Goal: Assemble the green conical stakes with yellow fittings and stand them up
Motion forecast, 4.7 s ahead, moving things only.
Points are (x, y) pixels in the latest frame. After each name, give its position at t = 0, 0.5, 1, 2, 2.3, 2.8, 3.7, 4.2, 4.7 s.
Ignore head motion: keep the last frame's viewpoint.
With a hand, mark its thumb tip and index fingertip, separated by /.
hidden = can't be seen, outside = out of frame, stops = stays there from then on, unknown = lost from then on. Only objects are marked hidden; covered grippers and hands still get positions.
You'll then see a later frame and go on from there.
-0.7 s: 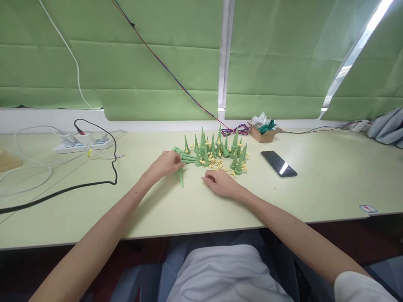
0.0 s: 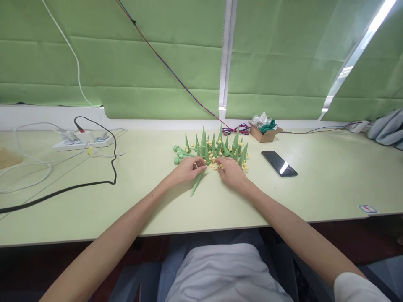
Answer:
green conical stake: (198, 180) (198, 179) (204, 179) (205, 179) (206, 180) (206, 179) (207, 178) (206, 177) (203, 177)
right hand: (221, 168)/(214, 163) (217, 171)/(213, 165) (216, 172)/(213, 169) (214, 173)/(209, 173) (213, 173)/(209, 174) (213, 170)/(212, 170) (208, 166)/(212, 166) (208, 166)/(214, 168) (207, 166)/(214, 171)

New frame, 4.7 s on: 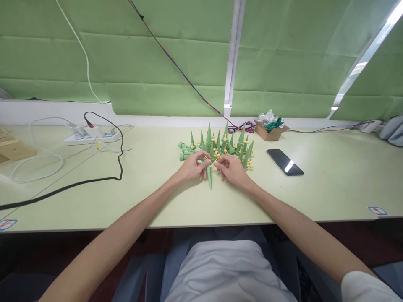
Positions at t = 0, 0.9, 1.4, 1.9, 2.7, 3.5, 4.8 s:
green conical stake: (208, 173) (208, 173) (209, 171) (211, 155) (211, 157) (212, 155) (213, 161)
small yellow fitting: (213, 163) (214, 164) (215, 161) (218, 156) stops
left hand: (214, 160)/(211, 160) (213, 161)/(211, 160) (214, 159)/(211, 158) (205, 145)/(204, 166) (215, 162)/(208, 170) (214, 160)/(210, 157) (215, 166)/(206, 166)
right hand: (212, 163)/(219, 168) (215, 164)/(217, 171) (216, 161)/(219, 172) (219, 155)/(220, 163) stops

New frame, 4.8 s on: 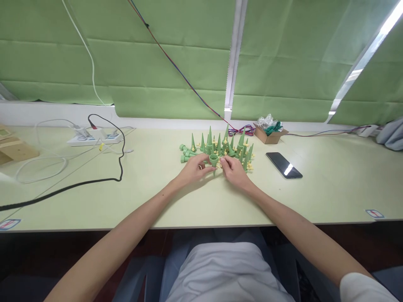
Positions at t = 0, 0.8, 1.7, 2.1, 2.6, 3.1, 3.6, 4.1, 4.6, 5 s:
left hand: (216, 168)/(208, 167) (212, 152)/(211, 169) (215, 163)/(210, 172) (217, 166)/(211, 168) (216, 163)/(210, 158) (214, 155)/(214, 172) (217, 167)/(210, 176) (218, 168)/(208, 169) (215, 158)/(212, 169) (214, 154)/(214, 167)

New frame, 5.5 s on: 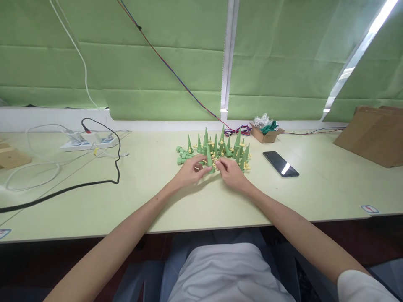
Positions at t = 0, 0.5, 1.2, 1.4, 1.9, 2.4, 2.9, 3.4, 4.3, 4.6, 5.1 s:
left hand: (213, 167)/(211, 165) (213, 164)/(211, 157) (212, 161)/(208, 178) (213, 165)/(208, 177) (215, 169)/(208, 170) (212, 161)/(208, 171) (210, 156)/(210, 171) (213, 164)/(211, 171) (214, 168)/(214, 163) stops

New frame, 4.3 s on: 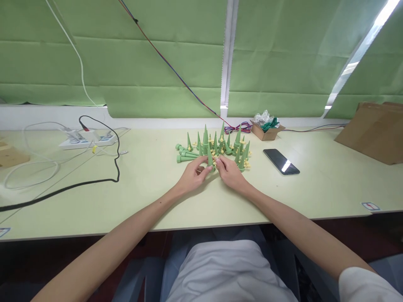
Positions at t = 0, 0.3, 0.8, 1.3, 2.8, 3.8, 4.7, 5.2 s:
green conical stake: (210, 159) (209, 159) (210, 160) (210, 160) (211, 165) (212, 166) (211, 171) (211, 172)
left hand: (214, 166)/(214, 161) (214, 167)/(215, 161) (214, 168)/(215, 164) (214, 168)/(214, 165) (212, 161)/(209, 176) (211, 162)/(211, 159) (213, 160)/(210, 165) (213, 161)/(210, 168)

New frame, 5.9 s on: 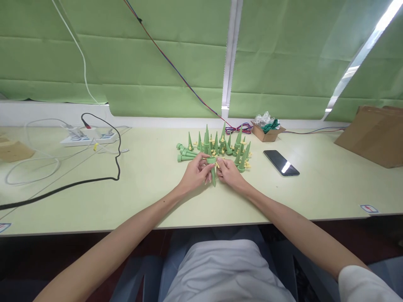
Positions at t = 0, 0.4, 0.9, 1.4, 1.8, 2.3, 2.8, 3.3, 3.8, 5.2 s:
left hand: (216, 164)/(212, 160) (218, 162)/(209, 164) (216, 161)/(210, 163) (216, 161)/(213, 161) (216, 160)/(217, 159) (217, 163)/(220, 158) (216, 167)/(220, 162) (217, 167)/(219, 161) stops
right hand: (215, 156)/(221, 167) (215, 159)/(221, 170) (217, 158)/(221, 169) (216, 157)/(220, 169) (213, 158)/(218, 171) (214, 158)/(217, 170) (212, 161)/(217, 173) (212, 162)/(218, 174) (213, 159)/(217, 169) (213, 164)/(214, 169)

